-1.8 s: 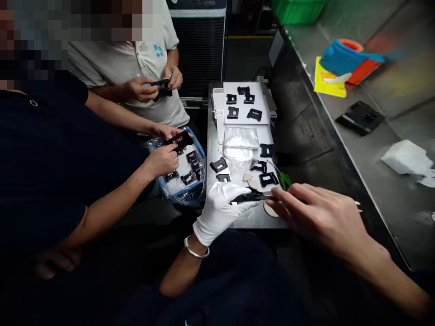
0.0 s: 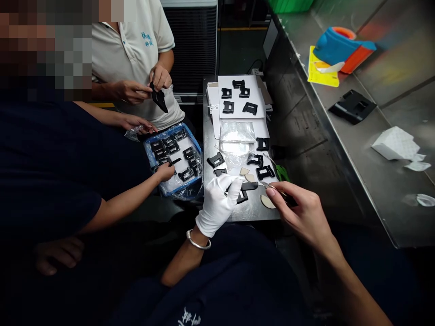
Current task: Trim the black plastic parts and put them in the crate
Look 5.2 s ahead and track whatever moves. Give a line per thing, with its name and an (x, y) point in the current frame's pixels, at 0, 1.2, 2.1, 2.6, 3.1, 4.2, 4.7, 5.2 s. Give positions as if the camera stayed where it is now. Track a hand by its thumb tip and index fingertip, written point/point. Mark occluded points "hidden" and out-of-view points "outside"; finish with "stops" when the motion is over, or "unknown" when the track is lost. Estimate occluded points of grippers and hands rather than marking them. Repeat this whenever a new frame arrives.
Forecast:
black plastic part: (246, 189) (257, 196) (263, 195) (245, 171) (247, 173) (253, 170) (254, 173) (253, 176)
slim metal trimming tool: (271, 187) (286, 192) (291, 193) (277, 180) (276, 181) (272, 191) (274, 195) (275, 197)
left hand: (240, 181)/(244, 182) (263, 205)/(262, 194) (274, 206)/(274, 202) (249, 177)/(251, 169) (251, 178)/(258, 168) (256, 183)/(258, 174) (256, 184)/(260, 177) (255, 185)/(260, 180)
right hand: (269, 193)/(267, 193) (271, 194)/(271, 197) (278, 194)/(275, 198) (279, 182)/(268, 180) (275, 186)/(268, 183) (267, 193)/(266, 191) (269, 194)/(268, 193) (269, 195)/(272, 198)

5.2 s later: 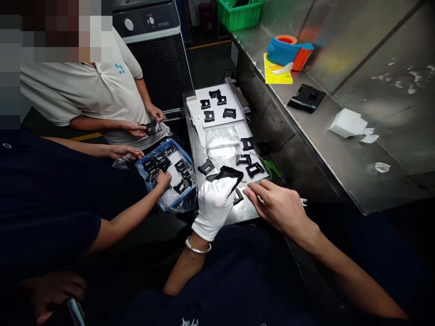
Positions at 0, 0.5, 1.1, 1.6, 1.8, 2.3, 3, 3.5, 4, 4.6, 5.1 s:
black plastic part: (230, 177) (230, 176) (235, 185) (240, 194) (246, 195) (243, 197) (242, 195) (242, 193) (242, 194) (240, 192) (247, 194)
slim metal trimming tool: (253, 192) (253, 193) (258, 196) (270, 183) (268, 191) (269, 188) (283, 191) (284, 194) (283, 194) (262, 193) (261, 193)
left hand: (233, 185)/(237, 179) (233, 186)/(237, 180) (238, 189)/(241, 184) (239, 188)/(240, 199) (239, 187)/(239, 204) (247, 202)/(252, 193) (246, 197)/(247, 192) (245, 195)/(246, 189) (247, 195)/(247, 190) (247, 194)/(247, 188) (241, 193)/(251, 191)
right hand: (246, 191)/(253, 193) (247, 192)/(255, 197) (248, 195)/(258, 197) (266, 188)/(263, 185) (255, 195)/(253, 187) (259, 193)/(258, 183) (255, 196)/(266, 198) (255, 196)/(265, 197) (256, 196)/(264, 197) (257, 190)/(259, 205) (252, 197)/(248, 187)

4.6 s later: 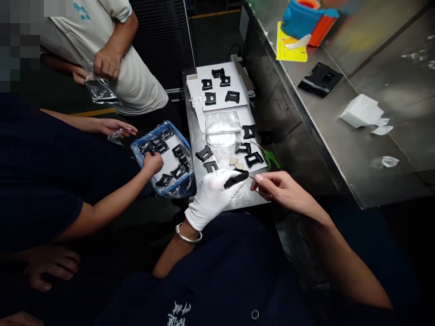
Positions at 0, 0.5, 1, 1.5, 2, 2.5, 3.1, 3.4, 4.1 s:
black plastic part: (236, 178) (243, 181) (239, 182) (239, 180) (241, 178) (243, 178) (241, 179) (245, 182) (242, 173)
slim metal trimming tool: (259, 180) (258, 181) (262, 180) (259, 178) (262, 174) (265, 169) (264, 172) (257, 180) (258, 176)
left hand: (243, 181)/(244, 175) (237, 179)/(247, 178) (245, 186)/(244, 182) (242, 186)/(243, 190) (232, 172)/(238, 180) (231, 169)/(236, 174) (246, 184)/(242, 171) (248, 183)/(248, 176) (247, 179)/(247, 177)
right hand: (253, 177)/(254, 193) (247, 184)/(244, 174) (249, 184)/(248, 177) (249, 182)/(245, 175) (250, 177)/(247, 172) (254, 176)/(251, 171) (254, 177)/(251, 175) (249, 182)/(246, 175) (250, 174)/(251, 181)

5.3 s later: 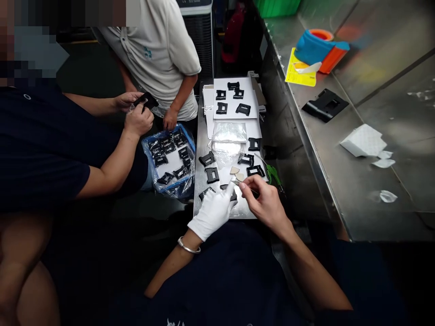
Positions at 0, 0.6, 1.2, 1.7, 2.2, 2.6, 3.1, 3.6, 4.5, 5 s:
black plastic part: (229, 191) (230, 196) (229, 193) (228, 196) (224, 194) (222, 189) (222, 191) (222, 192) (226, 198) (230, 200)
slim metal trimming tool: (242, 183) (264, 188) (257, 195) (253, 191) (252, 200) (245, 200) (241, 197) (254, 200) (256, 193) (256, 191)
left hand: (233, 200)/(231, 183) (234, 200)/(226, 172) (235, 199)/(225, 171) (236, 200)/(230, 178) (227, 194)/(226, 185) (229, 191)/(216, 168) (235, 203)/(220, 173) (234, 207)/(222, 175) (234, 216)/(227, 179) unknown
right hand: (240, 186)/(242, 188) (250, 190)/(243, 191) (243, 193)/(244, 192) (235, 193)/(245, 198) (238, 194)/(244, 199) (233, 200)/(237, 204) (238, 198)/(239, 200) (236, 200)/(242, 205) (236, 192)/(244, 197) (237, 190)/(243, 194)

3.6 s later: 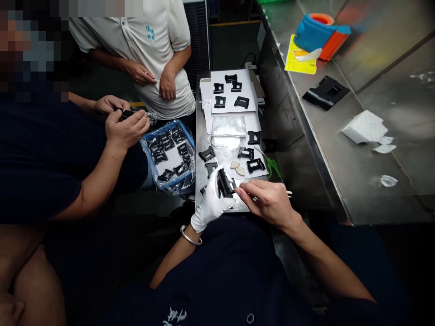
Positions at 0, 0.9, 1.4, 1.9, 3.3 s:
black plastic part: (225, 184) (229, 189) (233, 191) (236, 194) (209, 201)
slim metal trimming tool: (257, 191) (258, 184) (259, 182) stops
right hand: (239, 190)/(245, 195) (238, 182)/(246, 188) (240, 180)/(246, 185) (245, 174)/(248, 179) (270, 172)/(279, 169)

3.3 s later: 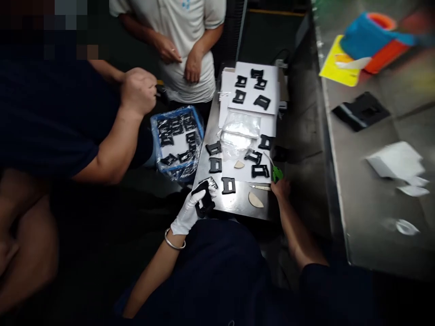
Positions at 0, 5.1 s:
left hand: (206, 191)/(211, 187) (178, 182)/(176, 177)
right hand: (273, 182)/(283, 180) (234, 155)/(237, 151)

